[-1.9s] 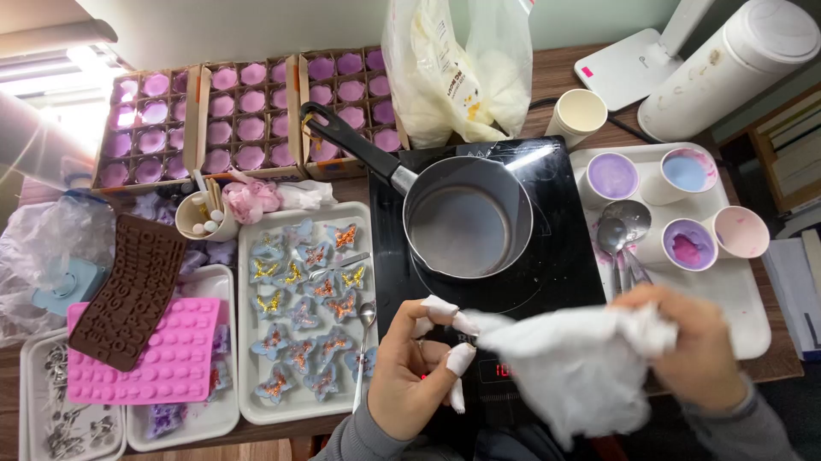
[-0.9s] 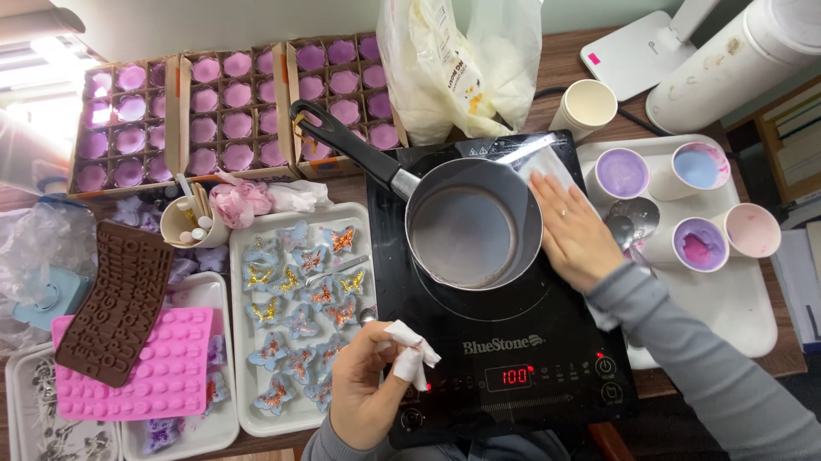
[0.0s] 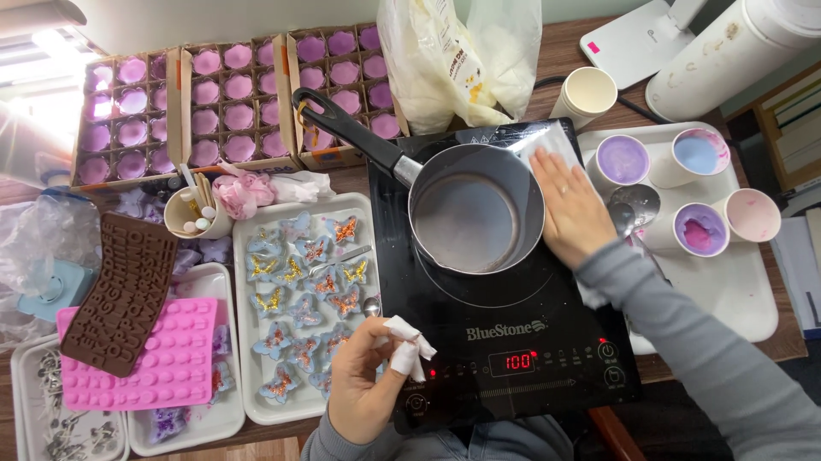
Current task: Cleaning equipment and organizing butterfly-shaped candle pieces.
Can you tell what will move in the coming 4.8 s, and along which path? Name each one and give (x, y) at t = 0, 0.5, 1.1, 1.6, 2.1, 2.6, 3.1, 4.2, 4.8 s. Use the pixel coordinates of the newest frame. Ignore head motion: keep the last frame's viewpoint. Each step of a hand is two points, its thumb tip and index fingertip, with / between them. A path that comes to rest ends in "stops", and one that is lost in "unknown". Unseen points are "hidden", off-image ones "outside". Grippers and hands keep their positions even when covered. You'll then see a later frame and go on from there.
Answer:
white wipe: (558, 186) (520, 328) (415, 304) (412, 303) (397, 210) (387, 204) (429, 329) (520, 146) (503, 313)
left hand: (409, 347)/(411, 336) (390, 350)/(392, 339) (398, 353)/(399, 330) (459, 364)/(423, 310) (393, 240)/(406, 207) (401, 237)/(401, 211) (445, 366)/(451, 344) (476, 356)/(485, 337) (425, 335)/(431, 319)
right hand: (537, 198)/(536, 155) (493, 342)/(492, 287) (407, 319)/(382, 259) (463, 362)/(439, 335) (505, 353)/(489, 330) (497, 359)/(482, 335) (484, 357)/(470, 327) (523, 180)/(505, 156) (532, 352)/(486, 320)

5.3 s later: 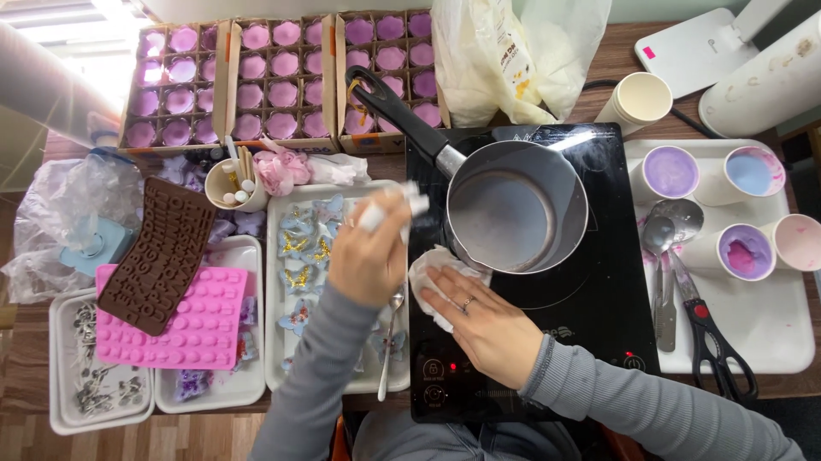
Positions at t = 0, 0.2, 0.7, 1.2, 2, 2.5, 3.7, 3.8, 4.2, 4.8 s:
white wipe: (443, 282) (457, 285) (456, 277) (451, 249) (428, 175) (443, 253) (448, 243) (451, 266) (528, 322) (587, 267)
saucepan with black handle: (517, 207) (517, 207) (539, 202) stops
left hand: (395, 233)/(413, 204) (412, 161)/(429, 121) (422, 167)/(442, 138) (435, 276)/(449, 248) (429, 183)/(423, 153) (422, 279)/(443, 251) (437, 255)/(453, 230) (439, 283)/(452, 255) (511, 337)/(525, 309) (517, 352)/(537, 319)
right hand: (458, 330)/(422, 288) (462, 332)/(437, 289) (458, 332)/(436, 283) (461, 304)/(451, 261) (450, 330)/(443, 283) (469, 345)/(453, 299) (510, 348)/(495, 309) (518, 343)/(504, 304) (566, 322)/(559, 287) (590, 278)/(578, 251)

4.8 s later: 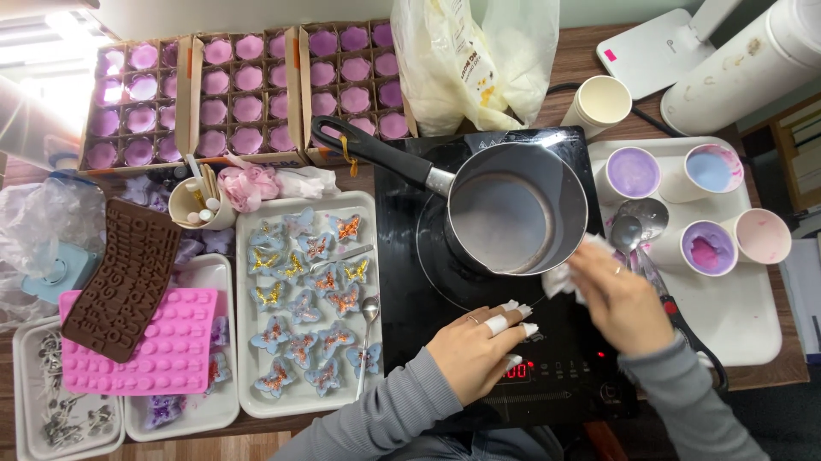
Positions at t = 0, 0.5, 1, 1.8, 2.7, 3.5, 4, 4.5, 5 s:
white wipe: (575, 269) (582, 172) (549, 299) (457, 349) (398, 309) (344, 188) (351, 163) (348, 155) (335, 159)
left hand: (510, 361)/(528, 326) (509, 370)/(532, 337) (493, 365)/(510, 332) (423, 328)/(434, 303) (371, 302)/(374, 282) (339, 209)/(342, 195) (353, 168)/(357, 167) (345, 190)/(350, 168) (286, 275)/(278, 247)
right hand: (578, 280)/(564, 253) (572, 200)/(565, 169) (556, 326)/(541, 281) (472, 371)/(433, 358) (403, 297)/(388, 276) (369, 255)/(361, 201) (364, 248)/(348, 224) (370, 252)/(354, 239) (333, 276)/(313, 262)

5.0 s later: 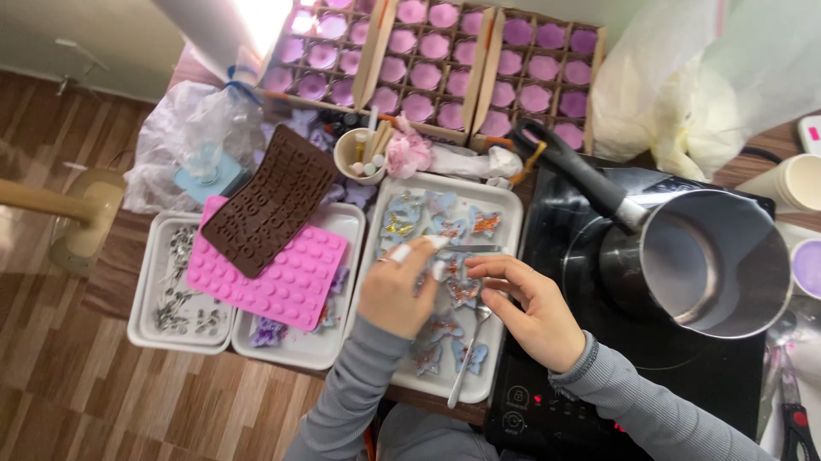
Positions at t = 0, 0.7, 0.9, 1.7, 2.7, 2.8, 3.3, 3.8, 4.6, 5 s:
brown silicone alphabet mold: (272, 201) (278, 203) (279, 202) (269, 187) (296, 222) (299, 227) (282, 228) (418, 292) hidden hidden
pink silicone mold: (267, 264) (267, 264) (267, 264) (267, 264) (259, 271) (259, 273) (248, 265) (366, 260) (491, 192) (436, 246)
left hand: (435, 274)/(436, 244) (315, 238)/(285, 211) (312, 238)/(289, 215) (239, 238)/(227, 213) (262, 314)/(199, 309) (260, 313)/(199, 307) (297, 282)/(253, 253) (279, 298)/(242, 276) (405, 264)/(381, 231) (402, 269)/(388, 222)
right hand: (486, 294)/(470, 273) (351, 285)/(336, 270) (331, 254)/(321, 229) (282, 257)/(270, 210) (301, 200)/(297, 176) (303, 208)/(300, 184) (304, 243)/(294, 215) (393, 242)/(388, 215) (496, 205)/(513, 162) (460, 237)/(455, 209)

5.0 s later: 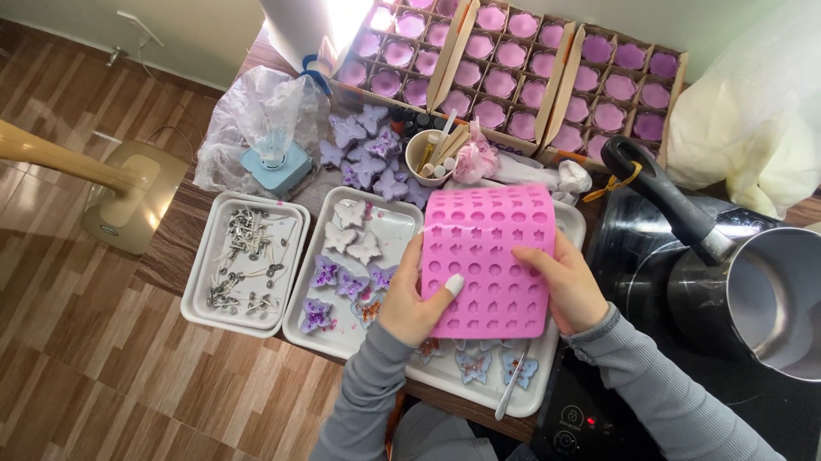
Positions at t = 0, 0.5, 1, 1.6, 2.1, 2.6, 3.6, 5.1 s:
pink silicone mold: (488, 261) (528, 121) (574, 99) (543, 114) stops
blue butterfly candle with gold flakes: hidden hidden hidden hidden hidden hidden (334, 200) (345, 159)
blue butterfly candle with copper flakes: hidden hidden hidden (510, 237) (510, 237) (502, 229) (369, 210) (354, 124)
left hand: (460, 282)/(446, 233) (486, 155)/(475, 84) (520, 126)/(511, 68) (495, 201)/(500, 162) (481, 268)/(486, 224) (478, 243)/(480, 220) (339, 214)/(303, 178) (341, 260)/(324, 216)
right hand: (518, 256)/(512, 227) (550, 170)/(566, 132) (571, 140)/(608, 115) (566, 173)/(589, 122) (508, 249)/(512, 224) (495, 245)/(500, 212) (370, 234)/(366, 205) (353, 267)/(356, 235)

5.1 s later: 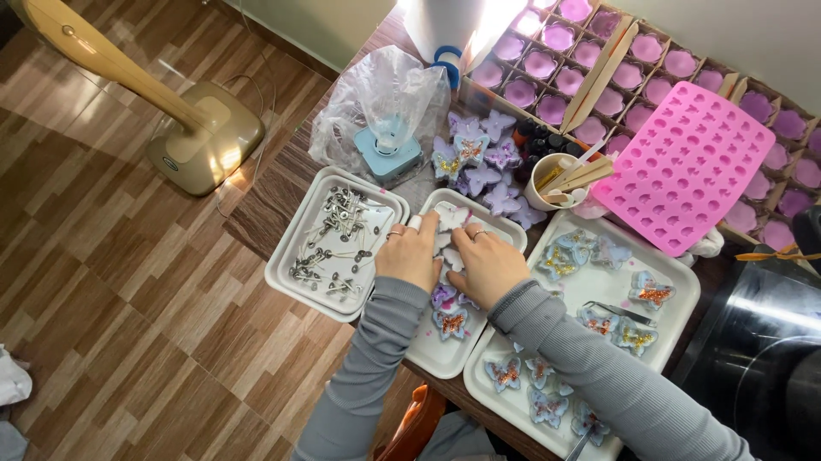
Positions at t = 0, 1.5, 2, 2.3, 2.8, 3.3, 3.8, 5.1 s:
white butterfly candle: (436, 239) (472, 163) (484, 160) stops
white butterfly candle: (454, 257) (512, 164) (520, 159) stops
white butterfly candle: (450, 216) hidden (457, 209) (458, 210) (454, 202) (457, 137) (461, 138) (465, 141)
purple butterfly candle: (473, 287) (473, 287) (472, 274) (488, 247) (509, 180) (512, 175) (522, 179) hidden
blue butterfly candle with orange flakes: (450, 323) (450, 323) (450, 323) (450, 323) (450, 323) (450, 323) (450, 323) (496, 200)
purple butterfly candle: (445, 297) (445, 297) (445, 297) (445, 297) (445, 297) (445, 297) (445, 297) (458, 269)
left hand: (437, 264)/(433, 216) (471, 186)/(459, 135) (453, 239)/(437, 193) (467, 228)/(442, 180) (463, 224)/(425, 175) (454, 159)/(432, 119) (454, 160)/(435, 118) (431, 272)/(434, 222)
right hand: (450, 275)/(460, 244) (514, 194)/(514, 176) (471, 291)/(468, 244) (494, 264)/(497, 237) (515, 196)/(512, 175) (514, 204)/(509, 179) (479, 254)/(475, 222) (494, 214)/(501, 185)

